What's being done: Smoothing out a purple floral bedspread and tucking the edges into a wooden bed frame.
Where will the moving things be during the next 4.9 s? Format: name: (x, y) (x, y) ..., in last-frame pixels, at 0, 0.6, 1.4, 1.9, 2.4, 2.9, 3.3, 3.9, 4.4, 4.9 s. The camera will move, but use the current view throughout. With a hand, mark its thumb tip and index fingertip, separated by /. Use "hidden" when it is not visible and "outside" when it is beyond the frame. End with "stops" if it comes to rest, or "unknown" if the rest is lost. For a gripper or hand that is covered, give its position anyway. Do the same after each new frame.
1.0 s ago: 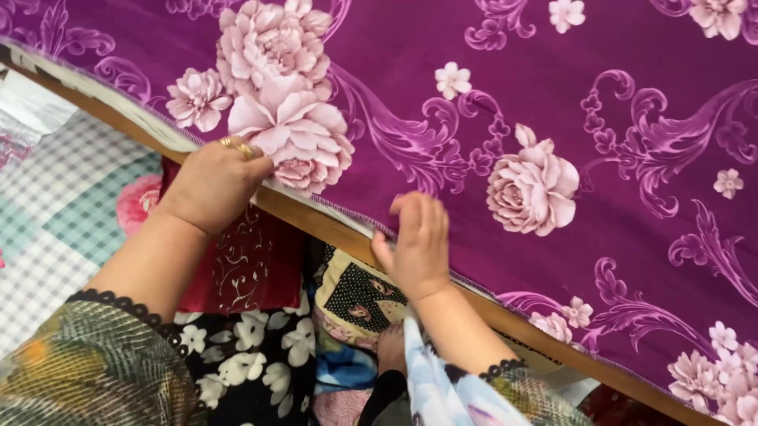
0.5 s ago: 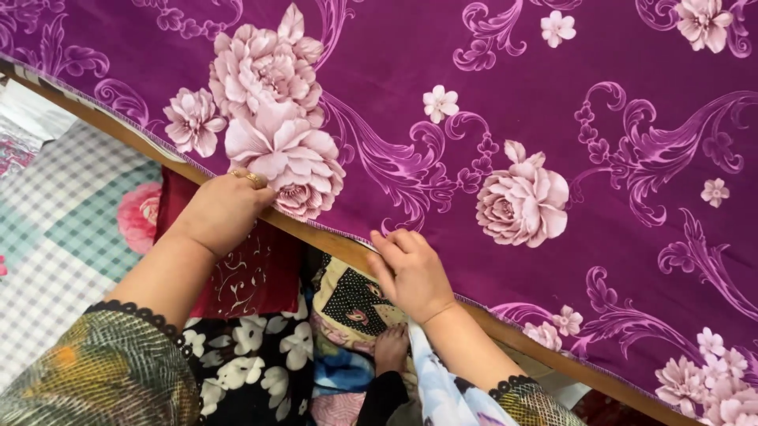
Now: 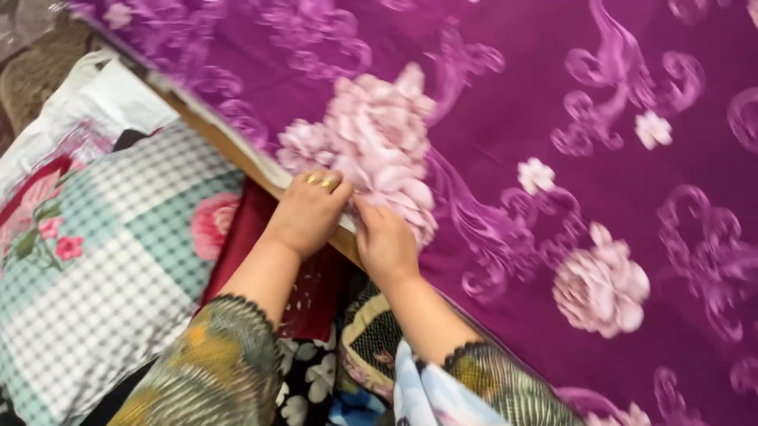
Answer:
purple floral bedspread: (521, 166) (426, 51) outside outside outside stops
left hand: (340, 203)/(345, 192) (246, 122)/(250, 118) (140, 51)/(147, 31) (188, 25)/outside (275, 129)/(253, 61) (287, 183)/(295, 63) unknown
right hand: (364, 226)/(360, 204) (333, 205)/(341, 198) (267, 157)/(259, 118) (233, 53)/(238, 10) unknown

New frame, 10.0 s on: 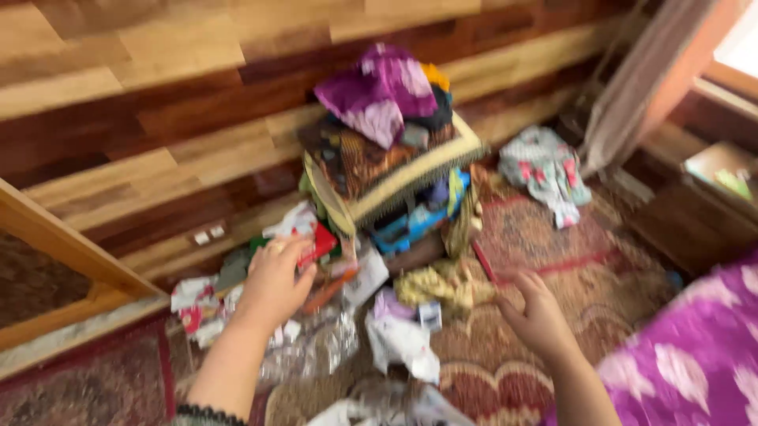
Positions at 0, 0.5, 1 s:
left hand: (314, 267)/(308, 242) (377, 219)/(373, 199) (433, 178)/(437, 163)
right hand: (497, 296)/(500, 271) (522, 240)/(523, 224) (539, 223)/(549, 214)

